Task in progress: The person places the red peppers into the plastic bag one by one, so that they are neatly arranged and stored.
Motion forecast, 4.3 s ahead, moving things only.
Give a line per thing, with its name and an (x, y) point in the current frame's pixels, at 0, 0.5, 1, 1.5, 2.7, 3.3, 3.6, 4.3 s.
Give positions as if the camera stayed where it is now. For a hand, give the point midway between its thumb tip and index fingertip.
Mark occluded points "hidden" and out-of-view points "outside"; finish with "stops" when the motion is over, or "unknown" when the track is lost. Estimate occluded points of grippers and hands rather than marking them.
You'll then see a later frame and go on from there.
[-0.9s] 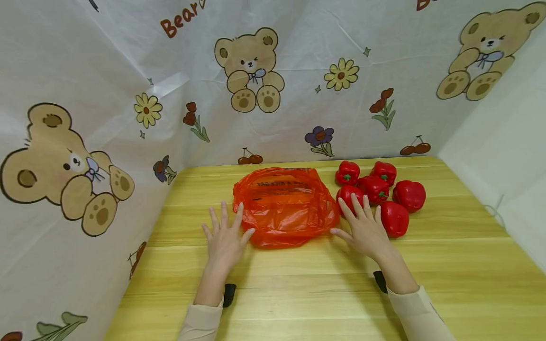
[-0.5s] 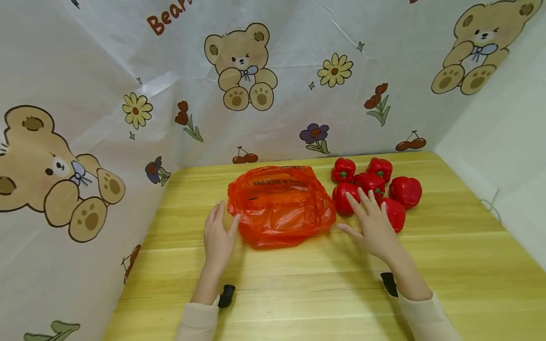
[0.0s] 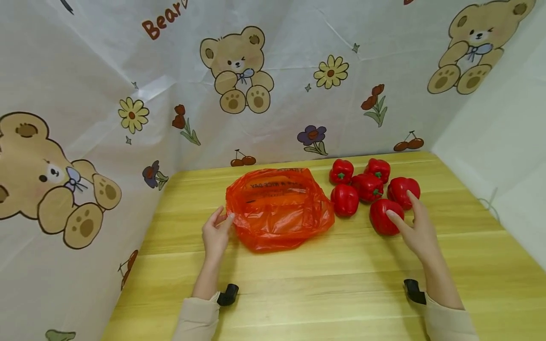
red bell pepper: (386, 217) (386, 217) (386, 216) (386, 216) (290, 187) (261, 197) (258, 198) (253, 199)
right hand: (402, 201) (403, 211) (398, 215) (398, 215) (301, 187) (269, 196) (265, 197) (264, 198)

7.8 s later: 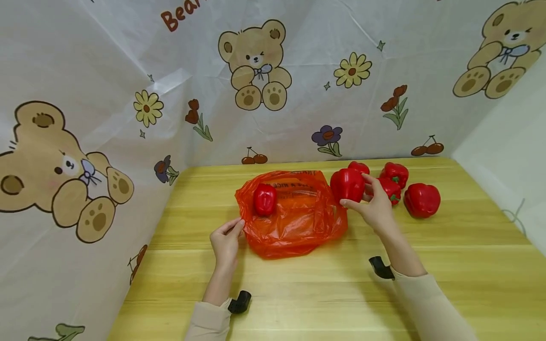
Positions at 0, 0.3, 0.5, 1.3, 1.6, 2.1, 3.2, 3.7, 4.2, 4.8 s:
red bell pepper: (347, 187) (316, 190) (305, 192) (290, 197) stops
right hand: (358, 186) (325, 190) (314, 192) (296, 196) (294, 196) (296, 196) (408, 187) (439, 184) (434, 192) (437, 191)

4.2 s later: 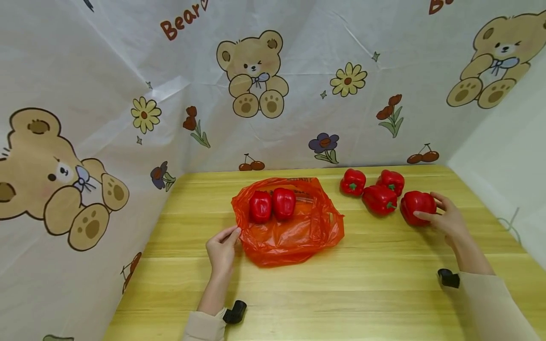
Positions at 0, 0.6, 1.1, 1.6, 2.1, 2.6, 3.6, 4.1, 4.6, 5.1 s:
red bell pepper: (418, 207) (421, 207) (414, 189) (348, 181) (309, 193) (311, 198) (309, 200) stops
right hand: (430, 200) (433, 199) (424, 184) (360, 176) (317, 189) (316, 195) (316, 197) (358, 190) (399, 185) (391, 192)

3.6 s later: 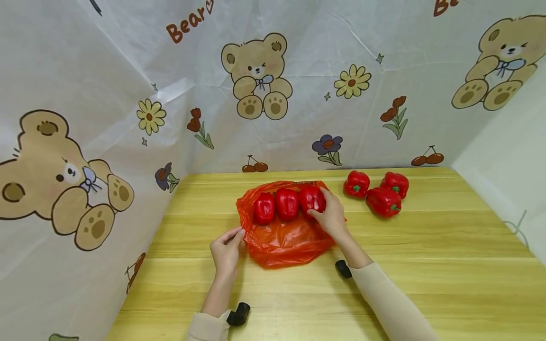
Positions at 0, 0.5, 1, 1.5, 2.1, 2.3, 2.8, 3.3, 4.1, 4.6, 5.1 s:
red bell pepper: (384, 202) (384, 202) (384, 202) (382, 202) (380, 204) (380, 203) (382, 205) (357, 201) (278, 230) (271, 236) (262, 233)
right hand: (319, 199) (362, 192) (403, 187) (395, 194) (391, 197) (391, 197) (392, 198) (369, 197) (284, 226) (274, 234) (268, 234)

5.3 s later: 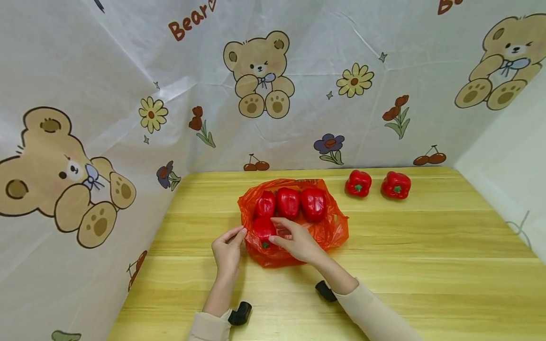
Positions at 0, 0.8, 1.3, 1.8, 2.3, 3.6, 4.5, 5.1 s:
red bell pepper: (358, 184) (358, 184) (358, 184) (358, 184) (358, 184) (302, 225) (290, 232) (291, 232)
right hand: (273, 230) (364, 178) (367, 175) (367, 177) (370, 178) (310, 222) (296, 231) (322, 216)

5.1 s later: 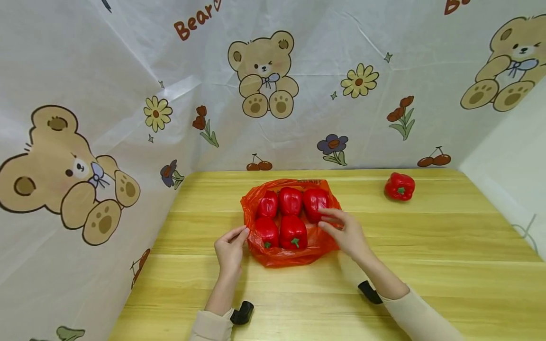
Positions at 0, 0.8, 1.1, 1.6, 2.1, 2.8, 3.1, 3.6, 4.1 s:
red bell pepper: (399, 187) (398, 186) (395, 187) (394, 186) (364, 187) (328, 221) (323, 230) stops
right hand: (325, 216) (411, 173) (409, 179) (407, 179) (379, 183) (338, 219) (331, 226) (330, 228) (328, 229)

